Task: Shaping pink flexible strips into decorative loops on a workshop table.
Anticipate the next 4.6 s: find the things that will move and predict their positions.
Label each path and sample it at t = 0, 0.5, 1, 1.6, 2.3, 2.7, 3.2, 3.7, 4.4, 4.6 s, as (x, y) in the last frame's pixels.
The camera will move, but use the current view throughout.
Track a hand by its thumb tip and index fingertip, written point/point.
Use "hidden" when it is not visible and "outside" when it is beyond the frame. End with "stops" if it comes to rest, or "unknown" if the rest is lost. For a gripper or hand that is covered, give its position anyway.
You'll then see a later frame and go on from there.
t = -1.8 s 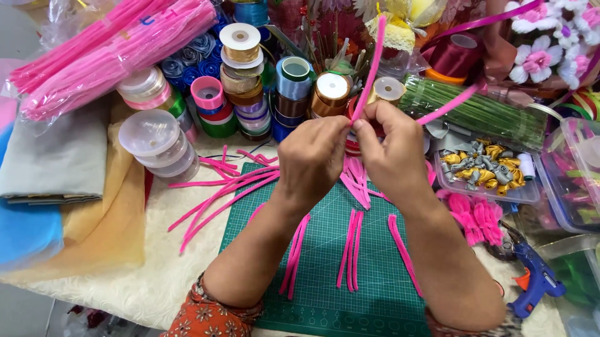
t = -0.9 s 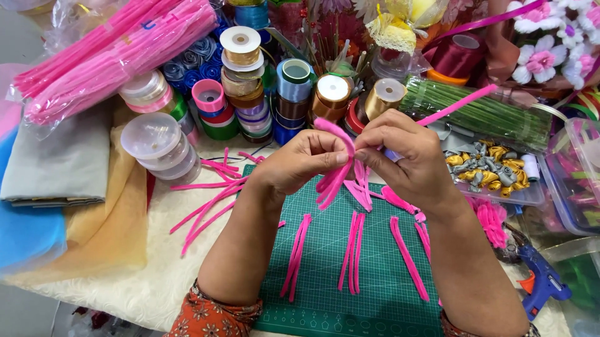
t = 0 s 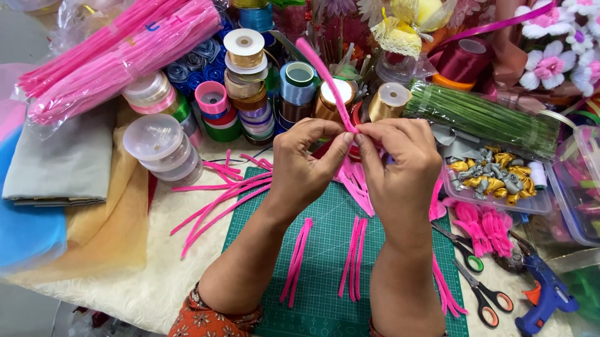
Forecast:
pink pipe cleaner petal bundle: (352, 132) (334, 121) (351, 130) (357, 157) (354, 132) (348, 129) (348, 129) (348, 129) (354, 130) (353, 130)
left hand: (350, 134)/(351, 141) (332, 123)/(329, 130) (351, 132)/(345, 131) (378, 164)/(349, 177) (354, 136)/(355, 130) (346, 121)/(345, 119) (348, 127)/(344, 125) (348, 125)/(341, 122) (348, 138)/(342, 117) (359, 138)/(348, 117)
right hand: (358, 131)/(357, 129) (367, 129)/(363, 136) (360, 145)/(385, 119) (371, 135)/(370, 141) (368, 135)/(371, 126) (347, 139)/(352, 123) (349, 141)/(358, 120) (349, 141)/(358, 117) (354, 142)/(367, 115) (350, 141)/(364, 113)

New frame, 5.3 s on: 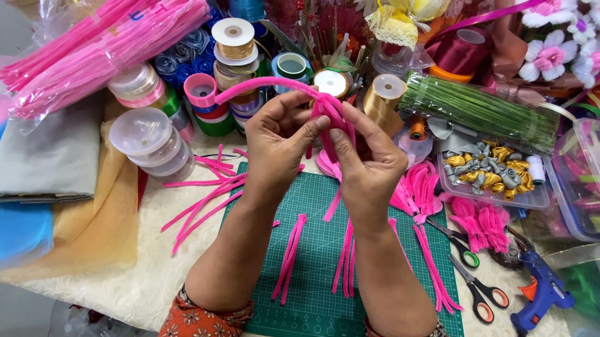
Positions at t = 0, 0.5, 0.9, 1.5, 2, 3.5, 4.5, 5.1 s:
pink pipe cleaner petal bundle: (329, 114) (329, 112) (314, 119) (299, 114) (317, 109) (329, 96) (319, 95) (319, 100)
left hand: (331, 116)/(317, 90) (334, 116)/(315, 85) (325, 113)/(305, 77) (305, 100)/(273, 65) (305, 101)/(312, 80) (337, 114)/(334, 109) (332, 107)/(323, 95) (302, 99)/(298, 93)
right hand: (335, 127)/(346, 103) (332, 127)/(344, 115) (325, 128)/(331, 117) (301, 136)/(312, 119) (317, 131)/(325, 119) (330, 125)/(339, 115) (326, 125)/(333, 113) (334, 126)/(340, 116)

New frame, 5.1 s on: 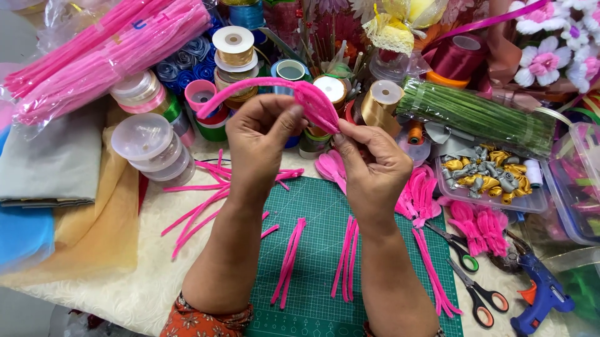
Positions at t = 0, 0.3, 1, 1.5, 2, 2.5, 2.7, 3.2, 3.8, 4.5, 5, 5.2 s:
pink pipe cleaner petal bundle: (317, 106) (331, 110) (333, 105) (322, 106) (313, 106) (315, 103) (321, 101) (316, 96) (363, 119) (370, 126) stops
left hand: (301, 105)/(297, 99) (205, 80)/(239, 76) (328, 132)/(322, 107) (329, 121)/(324, 106) (335, 129)/(326, 113) (335, 123)/(332, 118) (342, 121)/(347, 124) (336, 115)/(341, 122) (356, 138)/(363, 136) (356, 146)/(361, 136) stops
right hand: (332, 132)/(337, 121) (351, 132)/(354, 123) (353, 126)/(357, 117) (333, 133)/(338, 123) (327, 134)/(332, 125) (330, 130)/(336, 120) (333, 127)/(342, 118) (331, 132)/(333, 129) (363, 122)/(369, 122) (376, 121)/(376, 128) stops

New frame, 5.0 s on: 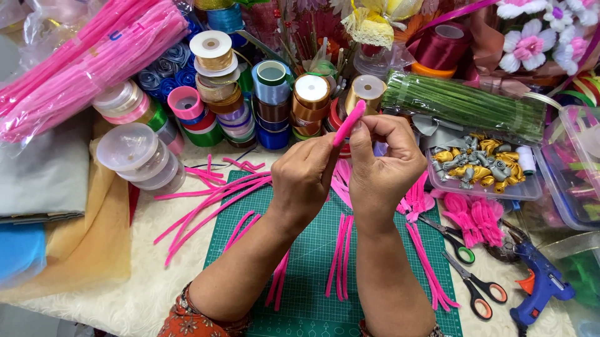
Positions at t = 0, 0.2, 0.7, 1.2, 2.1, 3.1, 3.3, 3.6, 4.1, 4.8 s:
pink pipe cleaner petal bundle: (349, 124) (349, 125) (350, 135) (353, 144) (299, 99) (302, 100) (299, 102) (295, 100) (307, 100) (300, 96)
left hand: (338, 144)/(342, 135) (337, 144)/(343, 136) (351, 157)/(355, 163) (349, 166)/(355, 172) (321, 119)/(326, 118) (323, 122)/(324, 114) (317, 120)/(321, 114) (314, 118)/(319, 114) (317, 115)/(328, 117) (309, 111)/(317, 107)
right hand: (353, 117)/(355, 124) (353, 116)/(356, 124) (361, 119)/(358, 109) (365, 115)/(363, 125) (320, 144)/(321, 118) (323, 131)/(317, 129) (319, 131)/(316, 132) (310, 134)/(308, 134) (315, 134)/(313, 135) (310, 135)/(306, 135)

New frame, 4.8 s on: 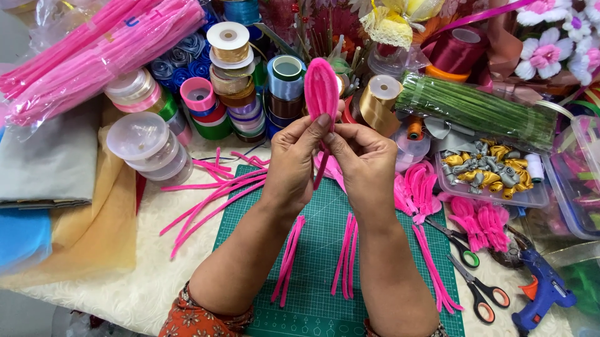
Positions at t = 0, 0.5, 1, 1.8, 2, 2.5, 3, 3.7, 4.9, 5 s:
pink pipe cleaner petal bundle: (322, 93) (328, 99) (322, 165) (308, 165) (307, 163) (311, 171) (313, 164) (315, 161) (328, 139) (327, 137)
left hand: (332, 109)/(339, 105) (337, 120)/(342, 108) (320, 171)/(317, 167) (310, 169)/(309, 180) (310, 167)/(313, 178) (315, 175)/(316, 187) (314, 169)/(319, 178) (318, 164)/(322, 178) (324, 144)/(326, 154) (323, 142)/(326, 152)
right hand: (328, 133)/(324, 133) (332, 131)/(328, 133) (321, 176)/(322, 181) (312, 168)/(306, 164) (314, 161)/(308, 161) (315, 170)/(311, 170) (319, 160)/(318, 164) (319, 156)/(317, 158) (333, 138)/(339, 135) (330, 133)/(339, 134)

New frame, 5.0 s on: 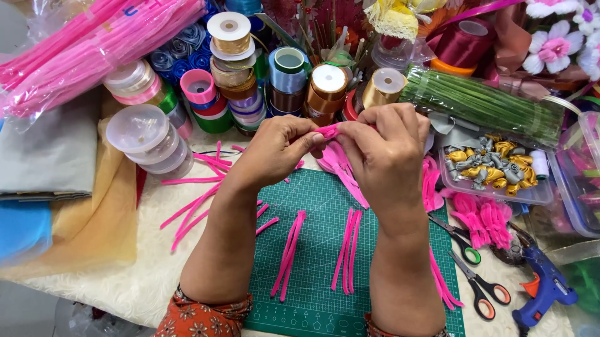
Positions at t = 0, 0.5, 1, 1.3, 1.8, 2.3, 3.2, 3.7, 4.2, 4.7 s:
pink pipe cleaner petal bundle: (330, 131) (329, 137) (348, 202) (336, 122) (337, 117) (338, 138) (353, 146) (353, 133) (353, 134) (346, 137)
left hand: (326, 136)/(329, 147) (329, 142)/(326, 153) (342, 230)/(341, 235) (332, 125)/(341, 132) (333, 112)/(330, 119) (339, 128)/(347, 144) (354, 143)/(366, 152) (352, 137)/(352, 142) (354, 136)/(352, 140) (351, 137)/(348, 139)
right hand: (333, 127)/(342, 128) (337, 131)/(340, 139) (356, 209)/(348, 205) (341, 115)/(333, 124) (337, 118)/(333, 123) (340, 134)/(340, 125) (350, 149)/(353, 135) (358, 123)/(352, 124) (356, 132)/(358, 133) (352, 130)/(354, 129)

